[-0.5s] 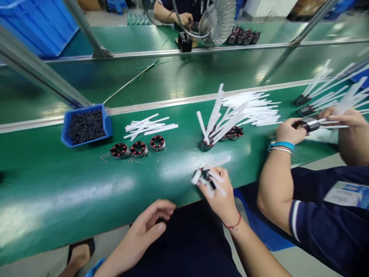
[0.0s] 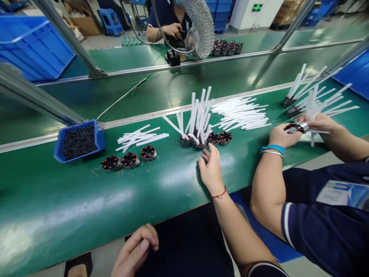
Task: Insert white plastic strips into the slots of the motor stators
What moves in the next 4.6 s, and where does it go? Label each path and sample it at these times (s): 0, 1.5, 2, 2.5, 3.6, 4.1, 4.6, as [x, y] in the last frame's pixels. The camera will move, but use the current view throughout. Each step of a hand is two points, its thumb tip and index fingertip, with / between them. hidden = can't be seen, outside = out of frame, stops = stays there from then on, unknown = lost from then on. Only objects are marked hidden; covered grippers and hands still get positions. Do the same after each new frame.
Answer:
group of three motor stators: [130, 160] [130, 160] [130, 160] [130, 160] [167, 160] [214, 173] [233, 157]
black and copper motor stator: hidden outside outside [24, 183] [94, 170] [94, 172] [94, 174]
left hand: [146, 242]/[153, 246] outside outside [32, 189]/[32, 182] [96, 184]/[99, 175] unknown

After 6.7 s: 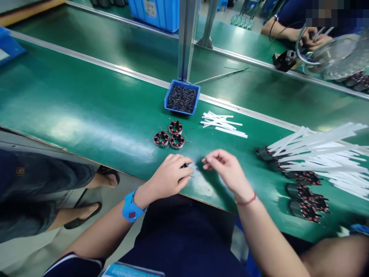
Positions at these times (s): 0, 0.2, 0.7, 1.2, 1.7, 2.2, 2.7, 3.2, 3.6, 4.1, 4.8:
black and copper motor stator: [183, 166] [192, 168] [193, 173] [194, 173] [192, 170] [194, 174] [202, 178] [208, 186] [211, 185] [210, 178] [209, 177]
black and copper motor stator: [176, 142] [176, 142] [176, 142] [176, 142] [176, 142] [176, 142] [176, 142] [176, 142] [176, 142] [176, 142] [188, 167]
small black sleeve: [204, 161] [207, 172] [207, 170] [204, 170] [203, 165] hidden hidden hidden hidden hidden hidden
left hand: [189, 175]/[194, 175] [199, 172]/[200, 171] [201, 171]/[202, 172] [200, 171]/[201, 171] [198, 178]/[197, 158] [196, 181]/[196, 166] [205, 185]/[205, 173] [211, 196]/[214, 181] [213, 193]/[216, 182] [213, 185]/[209, 164] [190, 170]/[187, 166]
right hand: [208, 156]/[207, 158] [211, 174]/[210, 174] [214, 168]/[213, 169] [207, 172]/[206, 170] [206, 170]/[202, 164] [202, 170]/[202, 171] [216, 183]/[207, 170] [218, 184]/[212, 179] [220, 183]/[217, 183] [212, 147]/[212, 142] [187, 97]/[185, 99]

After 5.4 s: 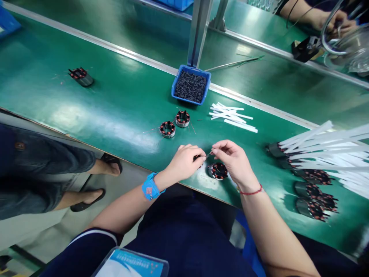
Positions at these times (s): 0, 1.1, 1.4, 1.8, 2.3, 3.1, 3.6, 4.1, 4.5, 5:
black and copper motor stator: [196, 159] [197, 159] [198, 160] [197, 163] [202, 164] [216, 181] [212, 157] [215, 155] stops
black and copper motor stator: [182, 119] [182, 119] [182, 119] [182, 119] [182, 119] [182, 119] [182, 119] [185, 120] [188, 148] [192, 145]
left hand: [204, 158]/[206, 161] [204, 157]/[206, 163] [204, 157]/[205, 163] [201, 174]/[195, 153] [204, 173]/[202, 155] [212, 191]/[217, 172] [212, 164]/[216, 147] [199, 135]/[191, 126] [195, 152]/[190, 154] [197, 146]/[199, 139]
right hand: [212, 152]/[213, 149] [212, 156]/[209, 156] [211, 155]/[209, 158] [209, 149]/[204, 156] [210, 158]/[213, 160] [221, 181]/[221, 174] [221, 131]/[217, 127] [205, 121]/[201, 120] [206, 136]/[204, 136] [202, 133]/[202, 133]

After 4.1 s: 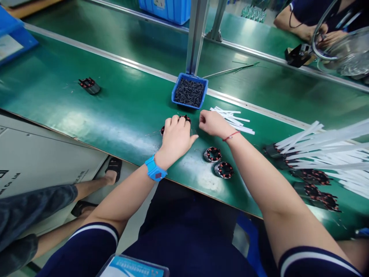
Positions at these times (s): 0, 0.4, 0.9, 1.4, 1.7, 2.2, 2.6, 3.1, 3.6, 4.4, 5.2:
black and copper motor stator: [184, 122] [188, 149] [191, 146] [191, 147] [191, 147] [192, 146] [194, 145] [190, 148] [197, 154] [201, 158] [185, 146]
black and copper motor stator: [164, 131] [164, 131] [164, 131] [164, 131] [164, 131] [164, 131] [164, 131] [164, 131] [164, 131] [164, 131] [169, 140]
left hand: [198, 136]/[190, 128] [194, 152]/[189, 154] [196, 147]/[198, 140] [196, 147]/[198, 142] [196, 147]/[198, 142] [196, 147]/[196, 144] [195, 148]/[195, 143] [193, 154]/[189, 140] [202, 163]/[202, 145] [202, 166]/[207, 150] [172, 141]/[174, 133]
right hand: [203, 123]/[200, 123] [204, 138]/[203, 137] [201, 134]/[200, 134] [201, 136]/[200, 136] [201, 136]/[201, 137] [200, 139]/[197, 141] [200, 139]/[196, 140] [194, 138]/[196, 144] [205, 150]/[209, 151] [204, 159]/[202, 151] [191, 95]/[191, 97]

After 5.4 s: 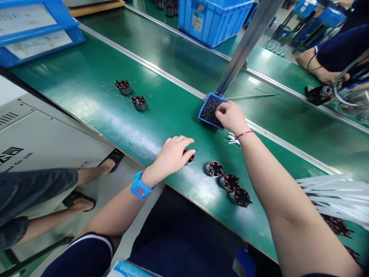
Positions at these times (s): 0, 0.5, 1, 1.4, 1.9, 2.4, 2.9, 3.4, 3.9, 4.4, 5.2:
black and copper motor stator: [189, 157] [190, 156] [191, 156] [192, 156] [191, 159] [195, 164] [203, 171] stops
black and copper motor stator: [139, 102] [139, 102] [139, 102] [139, 102] [139, 102] [139, 102] [139, 102] [139, 102] [143, 108] [176, 150] [179, 151]
left hand: [193, 151]/[194, 145] [196, 151]/[197, 156] [196, 151]/[197, 156] [196, 151]/[196, 157] [197, 167]/[190, 151] [201, 172]/[200, 156] [209, 181]/[210, 163] [203, 173]/[208, 152] [149, 112]/[146, 106] [179, 141]/[181, 144] [180, 144]/[182, 147]
right hand: [218, 112]/[216, 114] [201, 144]/[202, 144] [199, 148]/[199, 150] [200, 149]/[198, 151] [194, 150]/[196, 154] [205, 160]/[199, 160] [209, 168]/[210, 162] [219, 113]/[215, 111] [216, 106]/[214, 109] [187, 136]/[190, 137] [187, 139]/[189, 141]

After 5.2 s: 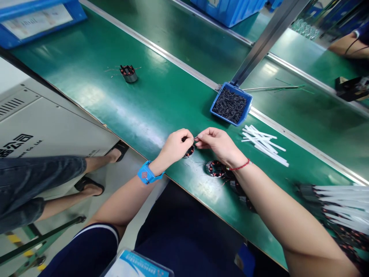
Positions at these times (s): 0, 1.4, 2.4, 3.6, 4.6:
black and copper motor stator: [188, 148] [189, 151] [202, 158] stops
black and copper motor stator: [129, 74] [129, 74] [129, 74] [195, 132] [191, 139]
left hand: [190, 140]/[192, 144] [193, 158]/[191, 144] [204, 169]/[208, 149] [200, 134]/[200, 133] [195, 137]/[196, 142]
right hand: [198, 135]/[201, 138] [198, 145]/[193, 146] [215, 123]/[213, 123] [204, 136]/[203, 137] [205, 132]/[209, 135]

